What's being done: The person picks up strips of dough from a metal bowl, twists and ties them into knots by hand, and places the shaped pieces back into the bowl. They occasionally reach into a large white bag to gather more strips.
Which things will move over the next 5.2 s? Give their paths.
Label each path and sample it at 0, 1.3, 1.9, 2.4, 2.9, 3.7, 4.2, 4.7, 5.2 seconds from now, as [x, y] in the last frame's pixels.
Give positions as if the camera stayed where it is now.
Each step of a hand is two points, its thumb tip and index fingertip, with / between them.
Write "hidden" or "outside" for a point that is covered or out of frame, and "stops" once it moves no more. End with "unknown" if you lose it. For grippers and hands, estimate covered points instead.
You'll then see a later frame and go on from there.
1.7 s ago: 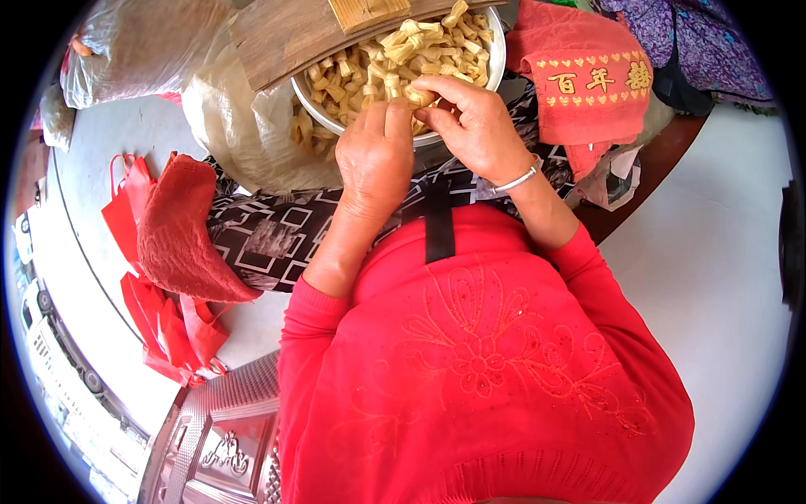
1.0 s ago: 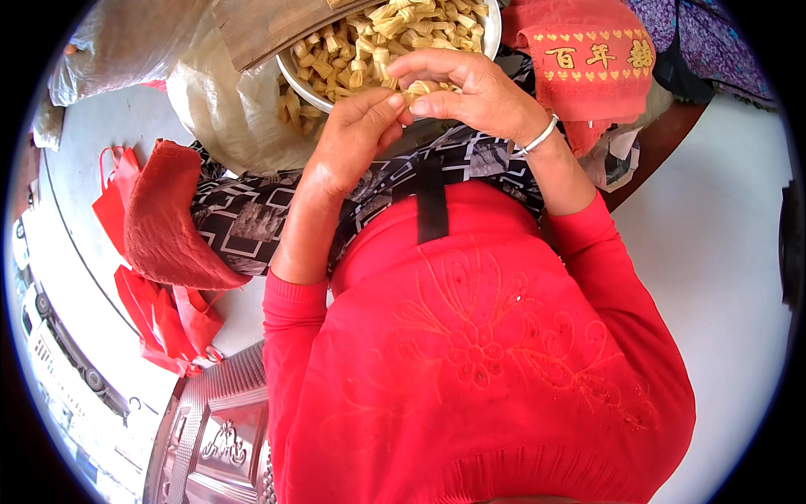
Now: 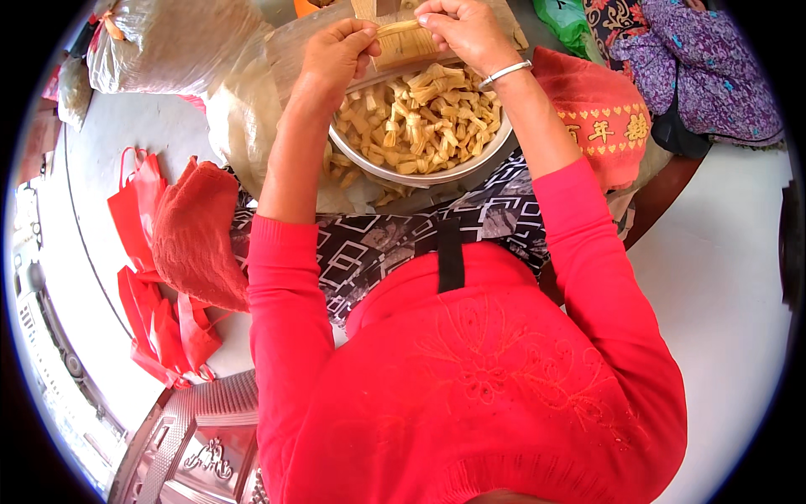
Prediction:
short yellow dough strip: [398, 26] [330, 12] [429, 152] [343, 159] hidden hidden hidden hidden hidden
long yellow dough strip: hidden hidden hidden hidden hidden [388, 187] [383, 200] [339, 180] [429, 183]
left hand: [370, 28]/[378, 32] [321, 15]/[325, 10] [425, 158]/[422, 152] [340, 169]/[334, 162] [350, 168]/[348, 159] [391, 192]/[388, 191] [270, 209]/[268, 239] [479, 192]/[471, 146] [385, 193]/[387, 187]
right hand: [421, 16]/[415, 18] [441, 109]/[432, 95] [433, 162]/[446, 161] [462, 136]/[455, 111] [431, 155]/[429, 150] [424, 196]/[412, 154] [520, 198]/[523, 197] [466, 188]/[475, 179] [500, 187]/[507, 177]

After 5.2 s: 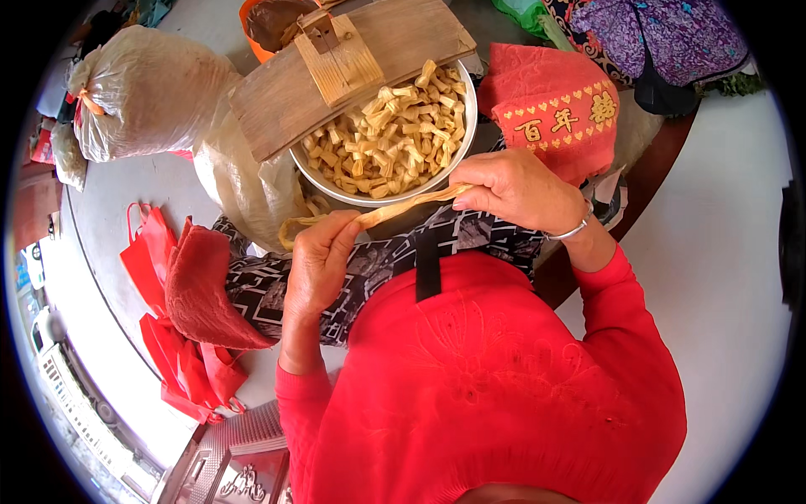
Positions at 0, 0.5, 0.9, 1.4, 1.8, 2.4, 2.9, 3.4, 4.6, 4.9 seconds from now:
long yellow dough strip: [393, 210] [433, 186] [428, 192] [406, 106] [409, 129] [401, 141] [390, 124] [382, 148] [321, 175] [343, 203]
yellow dough knot: hidden hidden hidden hidden hidden hidden hidden hidden [365, 69] [398, 121]
left hand: [355, 226]/[358, 220] [427, 204]/[429, 175] [414, 177]/[402, 184] [413, 128]/[419, 111] [397, 151]/[397, 148] [391, 154]/[393, 124] [384, 124]/[384, 129] [361, 172]/[359, 165] [311, 79]/[308, 79] [330, 131]/[326, 133]
right hand: [461, 202]/[469, 189] [442, 186]/[458, 178] [429, 173]/[439, 176] [392, 98]/[382, 85] [402, 128]/[406, 127] [405, 131]/[385, 141] [391, 132]/[388, 125] [416, 90]/[414, 61] [372, 66]/[374, 63] [400, 119]/[403, 109]

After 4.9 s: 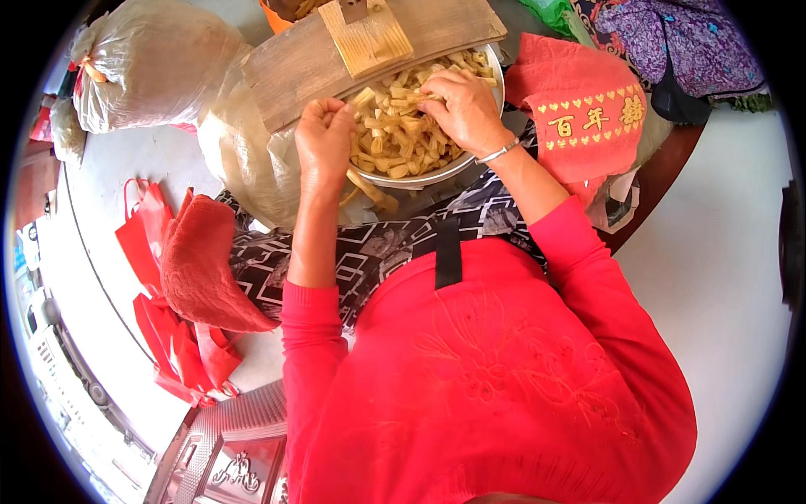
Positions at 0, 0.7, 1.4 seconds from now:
long yellow dough strip: [359, 180] [478, 252] [426, 161]
left hand: [349, 104]/[344, 106] [408, 166]/[427, 161] [410, 172]/[417, 150]
right hand: [424, 97]/[428, 87] [448, 258]/[411, 248] [418, 162]/[411, 172]

